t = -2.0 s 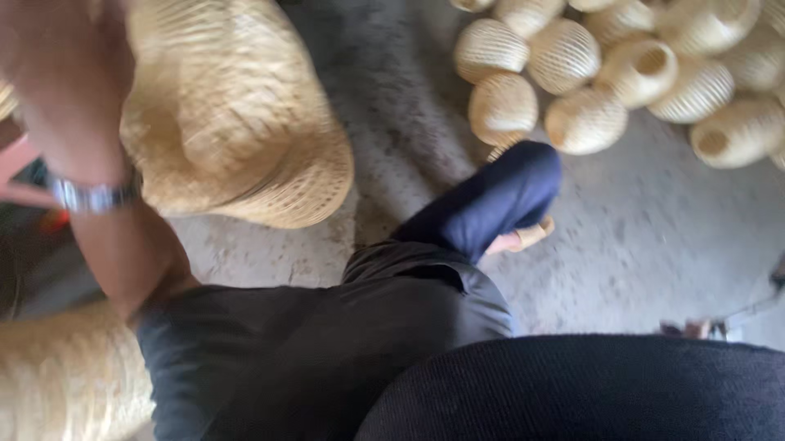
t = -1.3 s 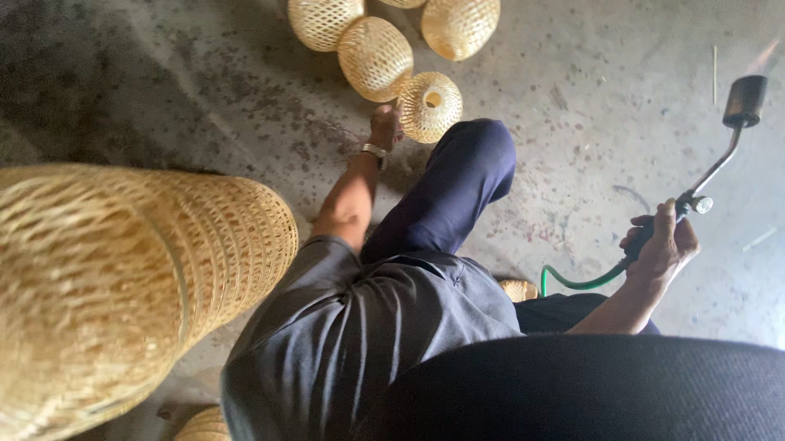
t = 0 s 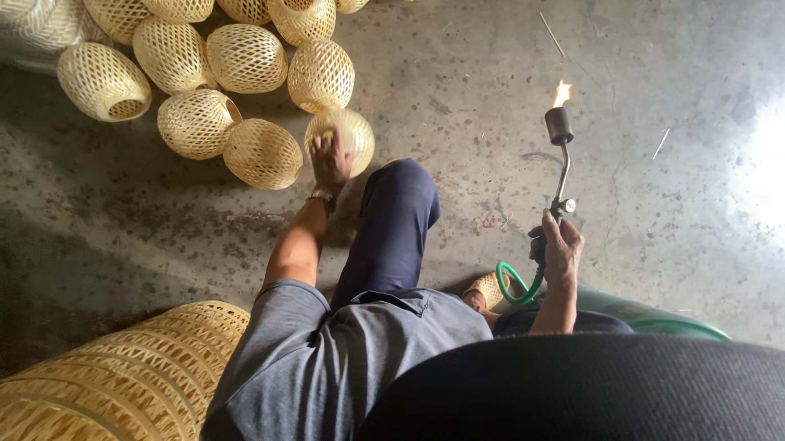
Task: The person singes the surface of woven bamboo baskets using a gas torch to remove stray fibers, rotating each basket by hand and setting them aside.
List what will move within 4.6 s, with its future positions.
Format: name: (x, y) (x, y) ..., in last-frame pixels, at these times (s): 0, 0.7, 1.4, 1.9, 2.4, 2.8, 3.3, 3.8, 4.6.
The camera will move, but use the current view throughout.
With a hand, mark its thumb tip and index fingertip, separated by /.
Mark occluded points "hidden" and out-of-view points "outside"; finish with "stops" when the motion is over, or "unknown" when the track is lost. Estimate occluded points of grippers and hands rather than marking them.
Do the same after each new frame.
gas torch with green hose: (562, 186) (487, 161) (477, 159) (493, 166) (499, 181) (528, 191) (589, 148) (570, 159) (504, 186)
small oval woven bamboo basket: (340, 143) (424, 30) (401, 10) (419, 30) (424, 32) (439, 44) (482, 109) (494, 141) (443, 39)
left hand: (354, 152)/(333, 123) (378, 17)/(382, 21) (382, 17)/outside (367, 14)/outside (375, 21)/outside (384, 27)/outside (426, 88)/(428, 59) (446, 103)/(455, 116) (404, 34)/(383, 1)
right hand: (547, 213)/(541, 224) (480, 202)/(477, 215) (467, 199)/(465, 216) (487, 205)/(481, 224) (499, 222)/(491, 239) (514, 230)/(504, 243) (545, 174)/(545, 179) (524, 194)/(547, 181) (498, 224)/(493, 241)

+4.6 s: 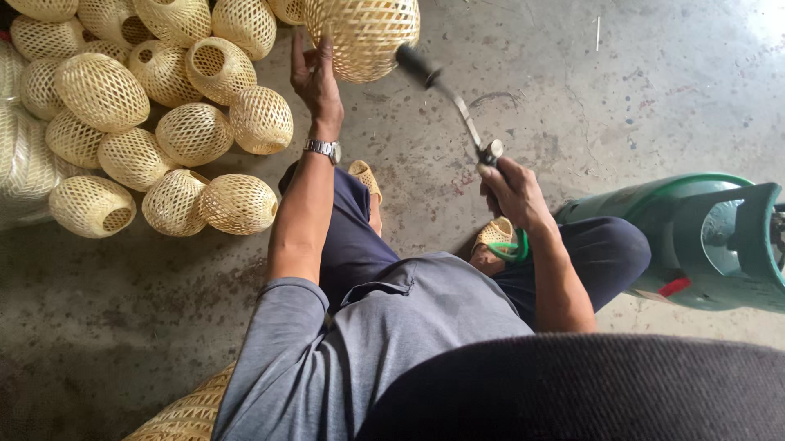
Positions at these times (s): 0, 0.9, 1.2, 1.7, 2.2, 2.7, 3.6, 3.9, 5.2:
gas torch with green hose: (472, 130) (498, 114) (552, 108) (576, 107) (553, 116) (520, 129) (539, 108) (537, 117) (563, 79)
small oval woven bamboo basket: (364, 32) (367, 36) (377, 57) (373, 68) (367, 49) (368, 40) (377, 68) (374, 87) (399, 77)
left hand: (325, 45)/(296, 28) (347, 57)/(301, 16) (321, 48)/(308, 14) (313, 59)/(331, 52) (330, 59)/(355, 54) (318, 63)/(340, 54) (313, 48)/(329, 41) (320, 48)/(335, 39) (338, 62)/(355, 58)
right hand: (483, 166)/(488, 184) (514, 150)/(519, 172) (573, 145)/(578, 165) (608, 138)/(600, 152) (580, 147)/(580, 166) (544, 155)/(550, 176) (559, 140)/(566, 164) (564, 139)/(573, 161) (551, 124)/(556, 132)

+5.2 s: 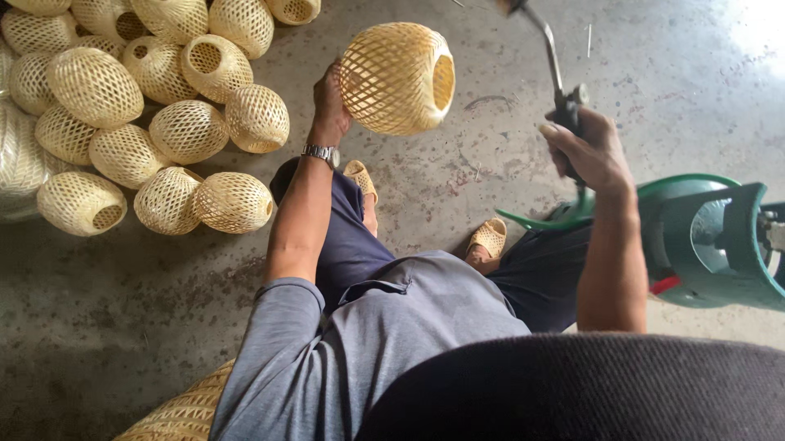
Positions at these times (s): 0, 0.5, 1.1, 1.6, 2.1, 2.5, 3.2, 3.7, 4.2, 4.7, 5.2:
gas torch with green hose: (557, 81) (514, 59) (525, 63) (511, 78) (520, 92) (481, 133) (492, 132) (489, 144) (501, 139) (528, 140) (537, 139)
small oval woven bamboo basket: (396, 78) (434, 112) (429, 113) (457, 141) (416, 86) (380, 63) (380, 53) (371, 48) (366, 49) (363, 70) (371, 84)
left hand: (335, 63)/(352, 60) (388, 108)/(405, 103) (376, 97)/(397, 95) (427, 141)/(421, 111) (418, 116)/(406, 122) (372, 78)/(374, 79) (337, 70)/(348, 64) (322, 70)/(336, 59) (307, 50)/(329, 45) (298, 43)/(315, 32) (317, 48)/(313, 70)
right hand: (545, 125)/(550, 134) (502, 98)/(512, 106) (501, 111)/(519, 110) (492, 121)/(517, 123) (515, 124)/(519, 137) (493, 165)/(500, 181) (498, 172)/(504, 186) (504, 175)/(510, 192) (522, 169)/(526, 189) (552, 166)/(549, 183) (564, 163)/(566, 185)

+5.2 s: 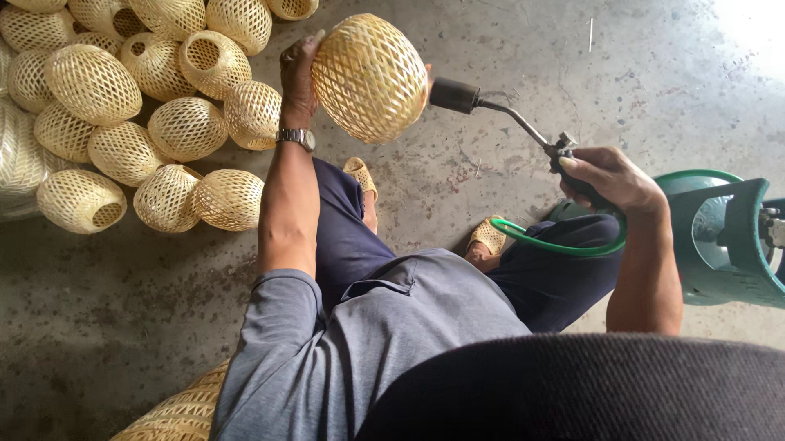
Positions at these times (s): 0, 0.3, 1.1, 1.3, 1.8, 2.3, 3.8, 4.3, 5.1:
gas torch with green hose: (537, 136) (534, 125) (510, 122) (505, 119) (501, 111) (481, 126) (543, 127) (504, 147) (540, 109)
small oval woven bamboo basket: (369, 78) (375, 91) (379, 80) (375, 73) (373, 65) (364, 52) (381, 99) (381, 71) (378, 61)
left hand: (314, 41)/(311, 64) (342, 55)/(329, 76) (369, 59)/(360, 76) (355, 53)/(355, 75) (320, 48)/(335, 69) (308, 56)/(329, 59) (338, 45)/(338, 62) (327, 48)/(341, 66) (330, 62)/(341, 67)
right hand: (564, 160)/(565, 182) (557, 147)/(567, 173) (533, 142)/(545, 167) (524, 146)/(536, 169) (511, 144)/(520, 167) (498, 154)/(507, 173) (570, 155)/(570, 177) (532, 169)/(544, 189) (550, 137)/(550, 157)

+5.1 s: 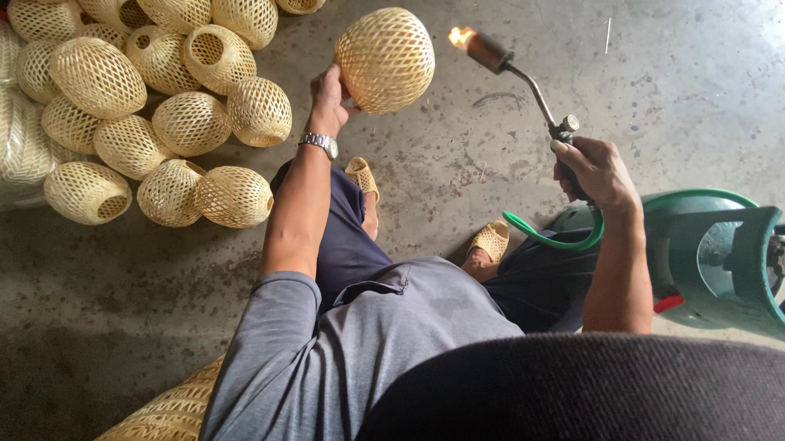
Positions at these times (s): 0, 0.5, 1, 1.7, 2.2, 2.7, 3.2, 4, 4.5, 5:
gas torch with green hose: (547, 115) (577, 88) (556, 94) (609, 113) (560, 127) (456, 114) (462, 126) (466, 137) (492, 135) (503, 133)
small oval woven bamboo basket: (385, 60) (424, 102) (335, 118) stops
small oval woven bamboo basket: (259, 111) (259, 111) (259, 111) (242, 102) (253, 100) (323, 7) (335, 19) (326, 19) (333, 32) (337, 49)
left hand: (337, 57)/(347, 63) (414, 99)/(409, 102) (322, 69)/(308, 75) (240, 111)/(252, 120) (255, 95)/(255, 101) (311, 17)/(315, 18) (282, 19)/(296, 16) (270, 24)/(300, 13) (275, 19)/(296, 10) (274, 15)/(296, 4)
right hand: (557, 144)/(556, 164) (567, 123)/(564, 146) (553, 127)/(551, 149) (595, 151)/(587, 160) (555, 161)/(549, 178) (472, 149)/(474, 164) (467, 162)/(469, 183) (474, 172)/(478, 194) (509, 169)/(506, 189) (522, 163)/(524, 187)

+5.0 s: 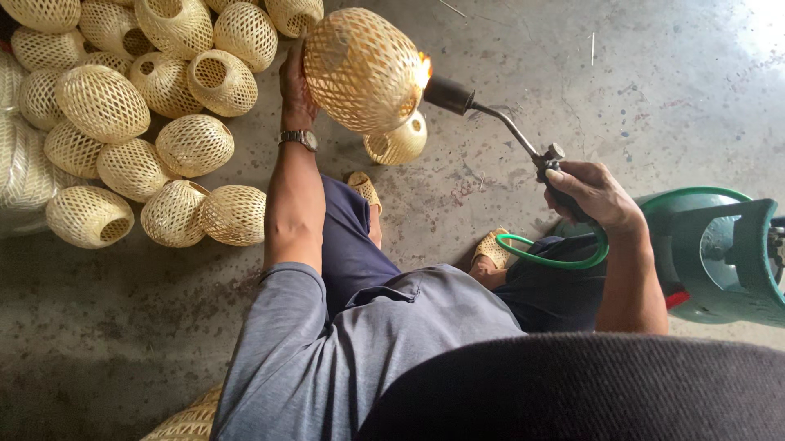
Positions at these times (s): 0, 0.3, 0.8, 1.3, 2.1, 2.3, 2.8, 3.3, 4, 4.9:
gas torch with green hose: (526, 143) (526, 140) (506, 118) (513, 107) (487, 131) (502, 116) (516, 105) (502, 116) (522, 107) (503, 123)
small oval woven bamboo basket: (364, 71) (367, 72) (370, 68) (372, 60) (361, 45) (362, 41) (362, 57) (355, 39) (359, 66) (365, 77)
left hand: (297, 41)/(317, 30) (311, 47)/(322, 44) (349, 57)/(347, 66) (326, 48)/(330, 61) (299, 52)/(321, 51) (298, 48)/(319, 43) (298, 45)/(315, 33) (302, 53)/(321, 39) (301, 48)/(319, 38) (307, 45)/(311, 73)
right hand: (547, 172)/(549, 195) (550, 166)/(553, 191) (528, 142)/(535, 169) (534, 134)/(541, 161) (507, 157)/(514, 181) (516, 149)/(523, 174) (537, 136)/(545, 162) (519, 150)/(525, 175) (544, 135)/(549, 161) (529, 145)/(535, 168)

